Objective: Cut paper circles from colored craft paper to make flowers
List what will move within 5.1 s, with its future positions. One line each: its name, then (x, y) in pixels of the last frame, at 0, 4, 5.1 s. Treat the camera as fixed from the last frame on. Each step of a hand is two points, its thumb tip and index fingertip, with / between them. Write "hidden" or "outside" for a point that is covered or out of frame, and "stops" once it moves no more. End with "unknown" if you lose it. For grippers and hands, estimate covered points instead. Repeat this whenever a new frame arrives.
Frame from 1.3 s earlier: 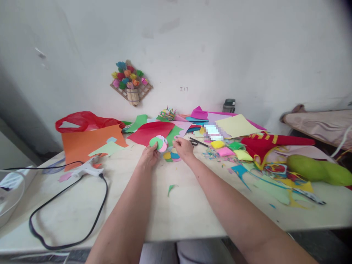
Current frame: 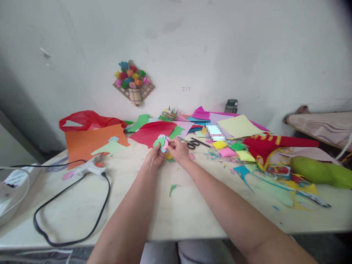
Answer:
stack of green, blue and pink paper circles: (161, 144) (149, 153) (149, 153)
left hand: (160, 142)/(162, 139) (144, 147)/(140, 145) (17, 183)/(21, 182)
right hand: (168, 146)/(168, 142) (173, 146)/(174, 146) (66, 179)/(73, 173)

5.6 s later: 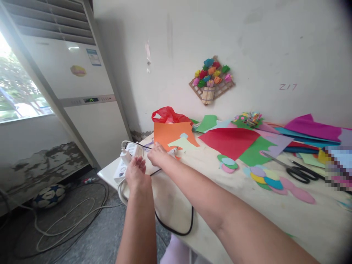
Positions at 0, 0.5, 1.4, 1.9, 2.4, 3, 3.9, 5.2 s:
small pink paper flower: hidden hidden (241, 149) (277, 160) (266, 166) hidden hidden hidden
pink paper circles: (300, 193) (300, 193) (300, 193) (300, 193) (300, 193) (300, 193) (300, 193) (306, 188)
left hand: (136, 158)/(138, 158) (142, 158)/(143, 158) (235, 145)/(230, 140) (278, 153)/(266, 159) (271, 165)/(257, 160) (269, 174)/(255, 159) (270, 172)/(267, 165) (283, 184)/(275, 181)

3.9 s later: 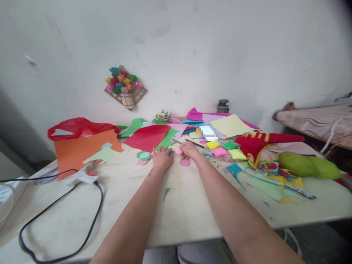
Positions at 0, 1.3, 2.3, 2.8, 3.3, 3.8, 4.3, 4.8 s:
small pink paper flower: hidden hidden (168, 150) (168, 150) (168, 151) (158, 145) (158, 145) (149, 144)
pink paper circles: (185, 161) (180, 157) (171, 151) (171, 150) (171, 151) (159, 144) (159, 145) (149, 142)
left hand: (173, 154)/(173, 149) (178, 159)/(176, 159) (170, 148)/(168, 149) (171, 149)/(167, 148) (170, 147)/(168, 151) (159, 144)/(157, 148) (160, 145)/(158, 147) (151, 143)/(149, 146)
right hand: (178, 149)/(179, 151) (178, 142)/(178, 145) (169, 148)/(173, 150) (172, 148)/(173, 149) (170, 146)/(172, 149) (154, 169)/(156, 173) (176, 147)/(180, 148) (153, 162)/(152, 157)

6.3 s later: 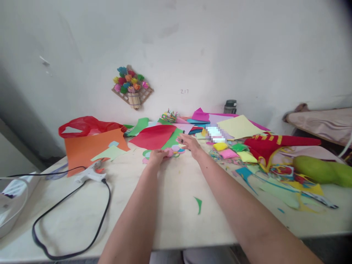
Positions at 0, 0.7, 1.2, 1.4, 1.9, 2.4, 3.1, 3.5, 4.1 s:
pink paper circles: (169, 153) (167, 158) (170, 157) (169, 157) (169, 160) (170, 158) (170, 153) (181, 144) (184, 137)
black pen: (184, 136) (180, 145) (178, 149) (177, 150) (176, 152) (178, 151) (180, 147) (190, 140) (189, 145)
left hand: (170, 150)/(165, 153) (168, 158)/(165, 159) (170, 154)/(164, 159) (168, 153)/(165, 158) (167, 157)/(163, 160) (169, 155)/(165, 158) (167, 152)/(163, 155) (166, 148)/(164, 152) (165, 150)/(163, 152)
right hand: (180, 136)/(178, 134) (175, 143)/(174, 143) (170, 151)/(169, 148) (170, 152)/(169, 149) (169, 155)/(168, 152) (168, 153)/(170, 150) (172, 149)/(173, 146) (186, 141)/(184, 139) (186, 143)/(184, 143)

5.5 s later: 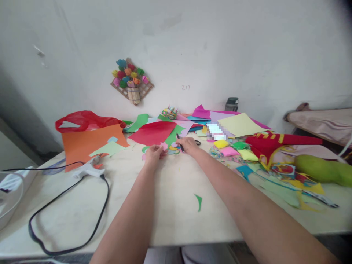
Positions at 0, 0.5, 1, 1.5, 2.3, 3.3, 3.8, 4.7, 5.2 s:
small pink paper flower: (164, 146) (155, 141) (165, 154) (166, 155) (167, 155) (169, 150) stops
pink paper circle: hidden (167, 156) (168, 155) (168, 157) (169, 156) (171, 151) stops
black pen: (180, 142) (174, 153) (178, 146) (176, 148) (176, 149) (180, 145) stops
left hand: (165, 145)/(162, 148) (156, 141)/(155, 144) (166, 150)/(162, 156) (167, 154)/(164, 158) (168, 155)/(164, 156) (169, 149)/(164, 145) (171, 147)/(167, 145) (171, 146)/(167, 149) (165, 141)/(167, 148)
right hand: (179, 146)/(176, 145) (172, 155)/(168, 154) (177, 151)/(172, 146) (175, 155)/(170, 149) (174, 155)/(170, 151) unknown

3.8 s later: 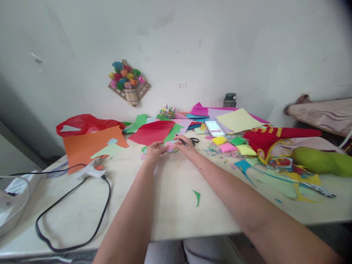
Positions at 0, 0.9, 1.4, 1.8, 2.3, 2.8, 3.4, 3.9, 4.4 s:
left hand: (169, 146)/(165, 144) (169, 145)/(166, 148) (163, 141)/(166, 147) (168, 148)/(166, 152) stops

